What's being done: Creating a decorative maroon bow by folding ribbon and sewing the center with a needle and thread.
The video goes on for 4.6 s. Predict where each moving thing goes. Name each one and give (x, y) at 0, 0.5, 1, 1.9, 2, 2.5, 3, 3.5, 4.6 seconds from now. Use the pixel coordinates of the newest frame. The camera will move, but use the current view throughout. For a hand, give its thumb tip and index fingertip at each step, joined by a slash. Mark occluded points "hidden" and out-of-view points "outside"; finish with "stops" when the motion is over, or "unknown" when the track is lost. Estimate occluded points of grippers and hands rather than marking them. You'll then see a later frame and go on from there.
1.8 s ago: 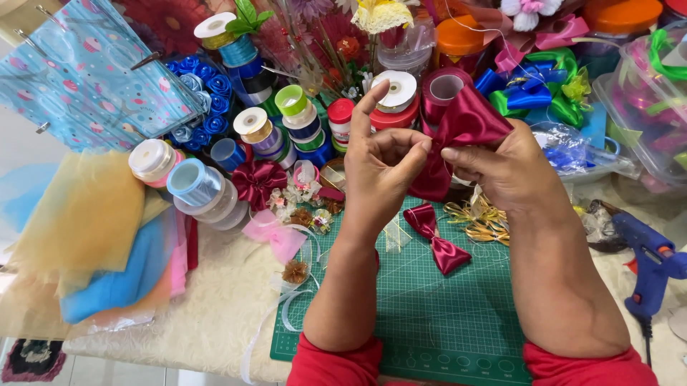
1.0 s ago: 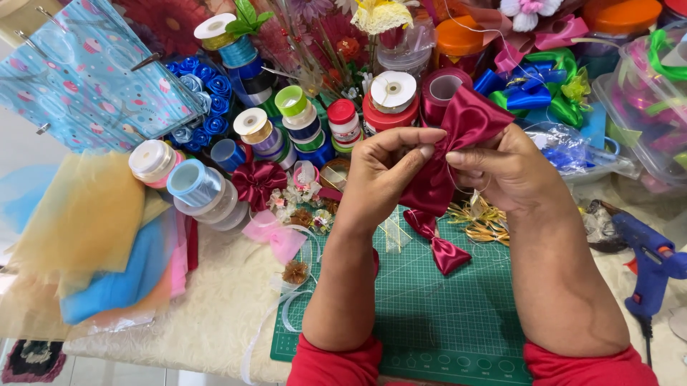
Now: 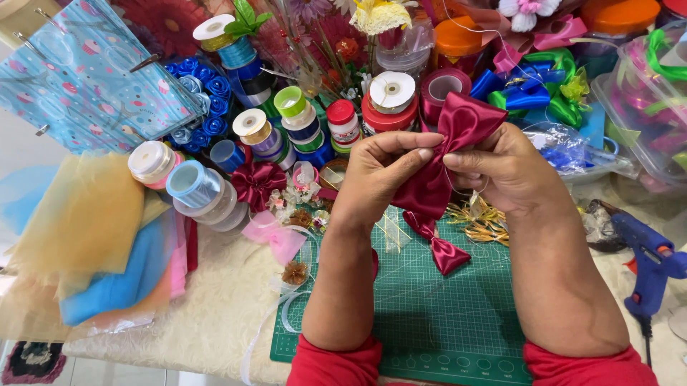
left hand: (433, 153)/(436, 134) (433, 154)/(436, 135) (433, 157)/(415, 99) (430, 151)/(399, 91) (429, 150)/(398, 92) (427, 153)/(401, 97) (429, 152)/(413, 125) (433, 152)/(437, 133) (429, 158)/(431, 140)

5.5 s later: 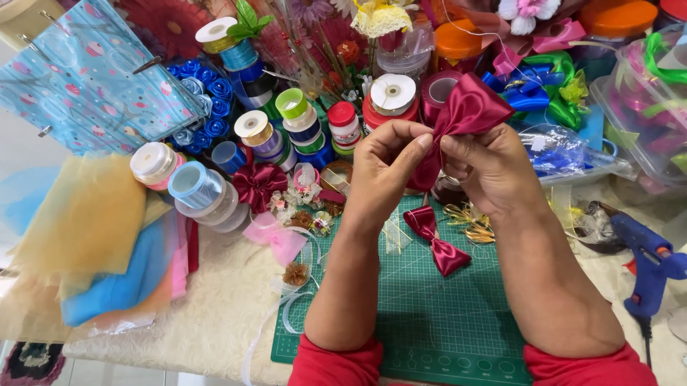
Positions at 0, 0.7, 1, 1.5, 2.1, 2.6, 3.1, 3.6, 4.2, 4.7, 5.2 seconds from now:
large maroon satin bow: (438, 136) (431, 144) (427, 148) (435, 155) (443, 176) (450, 184) (466, 219) (482, 227) (449, 192) (430, 176) (428, 182)
needle with white thread: hidden (432, 159) (429, 161) (434, 168) (439, 164) (444, 157) (480, 156) (503, 158) hidden hidden hidden
left hand: (429, 141)/(432, 133) (427, 142)/(427, 138) (422, 145)/(422, 143) (428, 155)/(431, 152) (442, 173)/(440, 176) (448, 182)/(445, 186) (468, 213)/(464, 216) (479, 223)/(474, 225) (446, 192)/(438, 194) (428, 172)/(419, 171) (425, 182)/(419, 165)
right hand: (439, 141)/(451, 136) (441, 163)/(443, 146) (441, 171)/(444, 154) (449, 162)/(452, 87) (446, 160)/(441, 160) (449, 154)/(450, 158) (480, 116)/(479, 130) (527, 92)/(524, 104) (468, 177)/(458, 145) (436, 185)/(427, 168) (435, 197)/(425, 174)

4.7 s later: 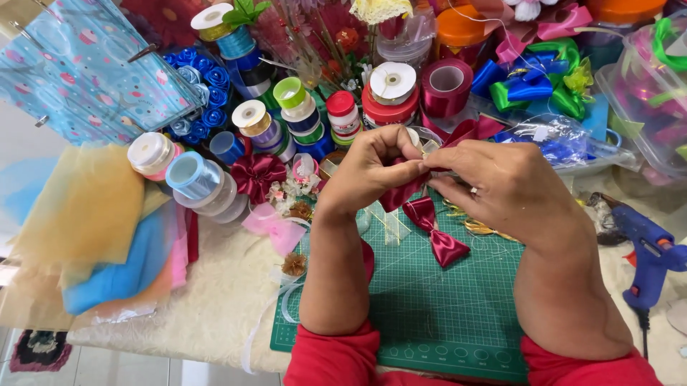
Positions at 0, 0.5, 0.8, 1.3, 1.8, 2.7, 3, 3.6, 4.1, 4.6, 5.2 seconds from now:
large maroon satin bow: (427, 168) (425, 175) (428, 173) (431, 160) (438, 152) (442, 144) (435, 135) (428, 116) (411, 125) (439, 185) (415, 128)
needle with white thread: hidden hidden hidden hidden hidden hidden hidden (428, 118) (408, 122) (440, 177) (426, 143)
left hand: (425, 164)/(416, 163) (422, 175)/(416, 157) (422, 173)/(423, 141) (440, 178)/(419, 150) (443, 171)/(432, 142) (439, 151)/(429, 158) (429, 139)/(422, 148) (426, 121)/(419, 128) (398, 131)/(403, 131) (428, 181)/(418, 189) (410, 135)/(408, 137)
right hand: (433, 178)/(423, 160) (432, 190)/(422, 167) (434, 181)/(426, 163) (441, 168)/(435, 151) (445, 158)/(443, 147) (440, 150)/(445, 144) (455, 135)/(459, 111) (480, 121)/(466, 118) (415, 154)/(411, 145) (446, 167)/(438, 172) (434, 152)/(438, 153)

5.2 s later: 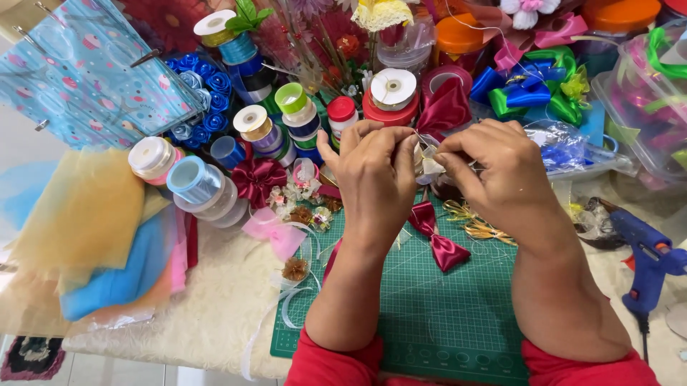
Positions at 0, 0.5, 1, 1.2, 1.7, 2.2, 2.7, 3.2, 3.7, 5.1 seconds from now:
large maroon satin bow: (419, 132) (462, 208) (409, 126) (417, 129) (426, 134) (434, 138) (437, 138) (451, 146) (450, 141) (446, 158)
needle with white thread: (429, 147) (458, 158) (448, 161) (462, 153) (472, 129) (508, 124) (497, 119) hidden hidden (457, 162)
left hand: (413, 139)/(411, 141) (458, 210)/(457, 209) (405, 132)/(404, 134) (415, 140)/(417, 122) (419, 140)/(421, 124) (427, 140)/(432, 130) (432, 143)/(435, 134) (458, 150)/(447, 154) (452, 145)/(420, 94) (441, 162)/(397, 84)
right hand: (438, 156)/(441, 157) (456, 150)/(454, 151) (457, 166)/(454, 165) (469, 152)/(466, 154) (488, 129)/(490, 128) (529, 116)/(540, 126) (481, 132)/(483, 122) (459, 128)/(470, 129) (459, 123)/(472, 127) (499, 136)/(498, 130)

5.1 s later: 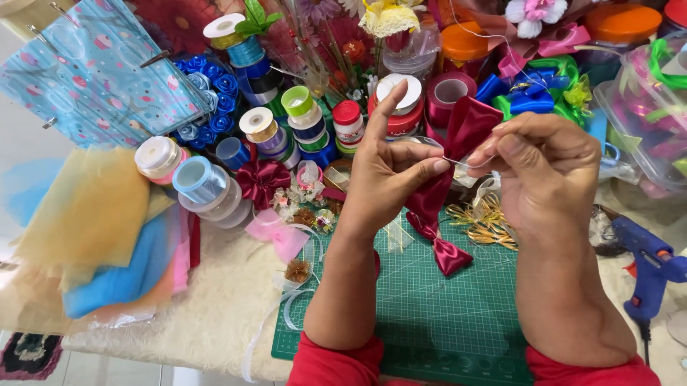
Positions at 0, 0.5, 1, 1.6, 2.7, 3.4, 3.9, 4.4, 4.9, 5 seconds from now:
large maroon satin bow: (450, 160) (430, 147) (427, 147) (431, 149) (432, 150) (435, 155) stops
needle with white thread: (462, 163) (475, 157) (439, 153) (439, 155) (438, 153) (439, 158) stops
left hand: (445, 163)/(403, 86) (421, 146)/(388, 84) (418, 145)/(387, 85) (422, 149)/(390, 87) (425, 152)/(387, 86) (429, 159)/(388, 88) stops
right hand: (503, 138)/(502, 133) (483, 148)/(487, 137) (446, 158)/(444, 145) (446, 159)/(445, 150) (448, 156)/(442, 151) (449, 160)/(445, 154) stops

